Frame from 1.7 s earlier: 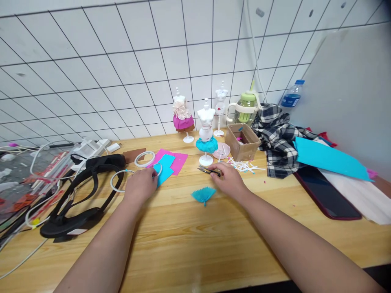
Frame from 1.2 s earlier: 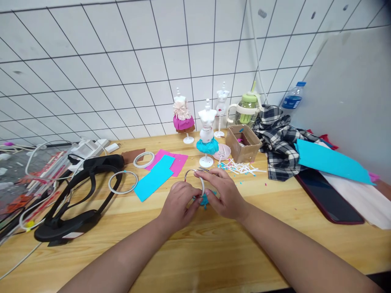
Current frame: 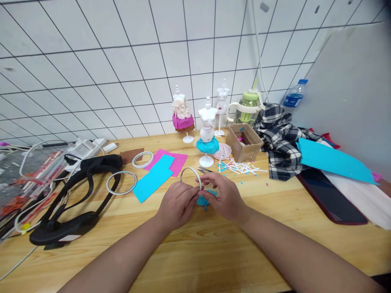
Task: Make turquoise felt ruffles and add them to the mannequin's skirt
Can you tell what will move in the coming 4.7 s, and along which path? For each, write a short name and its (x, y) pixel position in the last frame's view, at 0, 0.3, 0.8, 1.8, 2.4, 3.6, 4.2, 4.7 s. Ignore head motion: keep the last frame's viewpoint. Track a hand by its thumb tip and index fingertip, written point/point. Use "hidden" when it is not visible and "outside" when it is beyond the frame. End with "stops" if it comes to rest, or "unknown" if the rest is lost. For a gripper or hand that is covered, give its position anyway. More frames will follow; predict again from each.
thin white tape roll: (191, 180) (197, 177) (194, 177) (190, 180) (191, 179) (160, 165) (161, 172) (161, 172)
left hand: (195, 198)/(202, 191) (195, 196)/(202, 192) (197, 194)/(204, 190) (195, 195)/(200, 192) (195, 194)/(200, 192) (158, 170)/(164, 172) (185, 183)/(189, 183) (199, 198)/(199, 202)
right hand: (200, 192)/(200, 179) (199, 193)/(200, 171) (200, 193)/(200, 175) (202, 191)/(201, 183) (202, 190)/(204, 192) (210, 184)/(206, 188) (205, 185)/(206, 188) (203, 189)/(204, 190)

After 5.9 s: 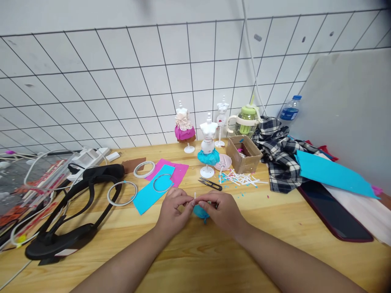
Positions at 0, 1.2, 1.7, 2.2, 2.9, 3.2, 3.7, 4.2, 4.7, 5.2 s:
small white tape strip: (195, 197) (196, 201) (196, 197) (197, 198) (209, 193) (233, 170) (233, 171) hidden hidden hidden
left hand: (195, 201)/(197, 204) (195, 203)/(195, 212) (192, 201)/(196, 205) (195, 201)/(200, 205) (198, 205)/(204, 207) (197, 203)/(203, 205) stops
right hand: (200, 203)/(194, 204) (201, 204)/(198, 205) (200, 206)/(192, 202) (201, 205)/(195, 201) (212, 187)/(214, 190) (235, 167)/(238, 169) (234, 169)/(237, 172) (217, 185)/(212, 184) (200, 202)/(200, 202) (198, 205)/(198, 206)

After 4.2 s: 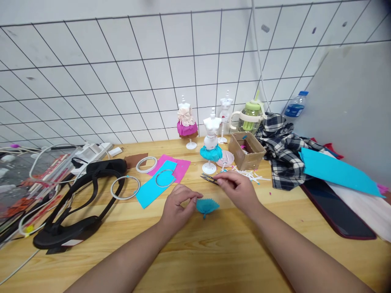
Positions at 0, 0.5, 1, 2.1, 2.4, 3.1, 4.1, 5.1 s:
turquoise felt ruffle: (207, 206) (207, 206) (207, 206) (203, 200) (204, 196) (197, 197) (197, 203) (204, 202)
left hand: (196, 197)/(203, 198) (198, 200)/(204, 200) (200, 198)/(205, 198) (180, 182)/(183, 179) (202, 204)/(201, 190) (197, 202)/(200, 203) (198, 201)/(197, 201) (198, 199)/(197, 204)
right hand: (220, 180)/(214, 179) (203, 197)/(202, 197) (201, 199)/(200, 201) (215, 204)/(201, 179) (209, 198)/(209, 173) (202, 211)/(205, 202) (203, 204)/(201, 193) (204, 197)/(203, 187)

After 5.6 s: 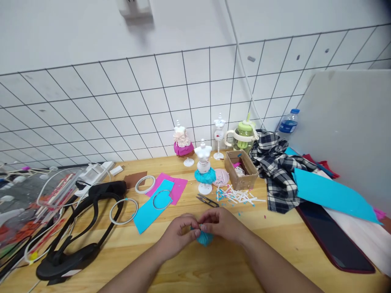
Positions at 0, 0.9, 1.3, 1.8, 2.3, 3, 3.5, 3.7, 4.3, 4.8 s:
turquoise felt ruffle: (205, 237) (210, 189) (207, 194) (209, 194) (207, 192) (211, 195) (218, 197) (219, 198) (191, 186) (196, 188)
white mannequin with turquoise skirt: (204, 166) (213, 169) (208, 171) (213, 171) (214, 170) (215, 171) (221, 174) (224, 175) (188, 163) (193, 166)
left hand: (202, 231)/(198, 236) (211, 195)/(212, 199) (208, 204)/(209, 215) (209, 207)/(210, 219) (210, 208)/(210, 220) (209, 209)/(210, 221) (211, 210)/(210, 222) (211, 211)/(213, 222) (196, 198)/(198, 211) (197, 197)/(200, 203)
right hand: (200, 232)/(199, 223) (219, 185)/(225, 183) (214, 190)/(217, 187) (217, 186)/(216, 187) (218, 186)/(216, 190) (219, 190)/(216, 188) (222, 183)/(237, 171) (222, 184)/(234, 172) (211, 188)/(205, 179) (210, 187)/(208, 192)

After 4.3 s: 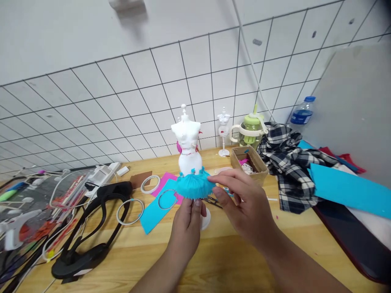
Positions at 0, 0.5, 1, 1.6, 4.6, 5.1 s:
turquoise felt ruffle: (194, 186) (199, 189) (197, 190) (176, 186) hidden hidden
white mannequin with turquoise skirt: (191, 162) (196, 164) (192, 165) (166, 163) (195, 171) (190, 168)
left hand: (200, 199)/(203, 213) (202, 198)/(205, 204) (199, 199)/(203, 206) (193, 197)/(197, 198) (206, 201)/(207, 200) unknown
right hand: (215, 190)/(209, 179) (214, 188)/(212, 194) (209, 189)/(212, 199) (205, 200)/(198, 197) (208, 198)/(213, 207) (204, 208)/(204, 205)

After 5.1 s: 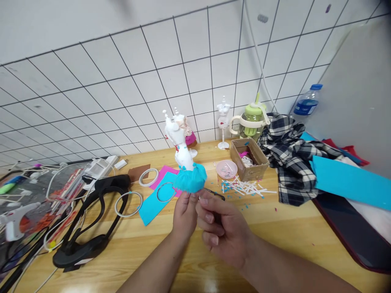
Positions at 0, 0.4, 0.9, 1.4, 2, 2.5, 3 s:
white mannequin with turquoise skirt: (187, 161) (182, 159) (177, 155) (166, 152) (201, 158) (163, 149) (167, 148)
right hand: (200, 202)/(201, 199) (209, 202)/(207, 198) (199, 206)/(192, 199) (195, 197)/(194, 187) (213, 179)/(218, 176) (214, 186)/(215, 169) (203, 190)/(202, 187)

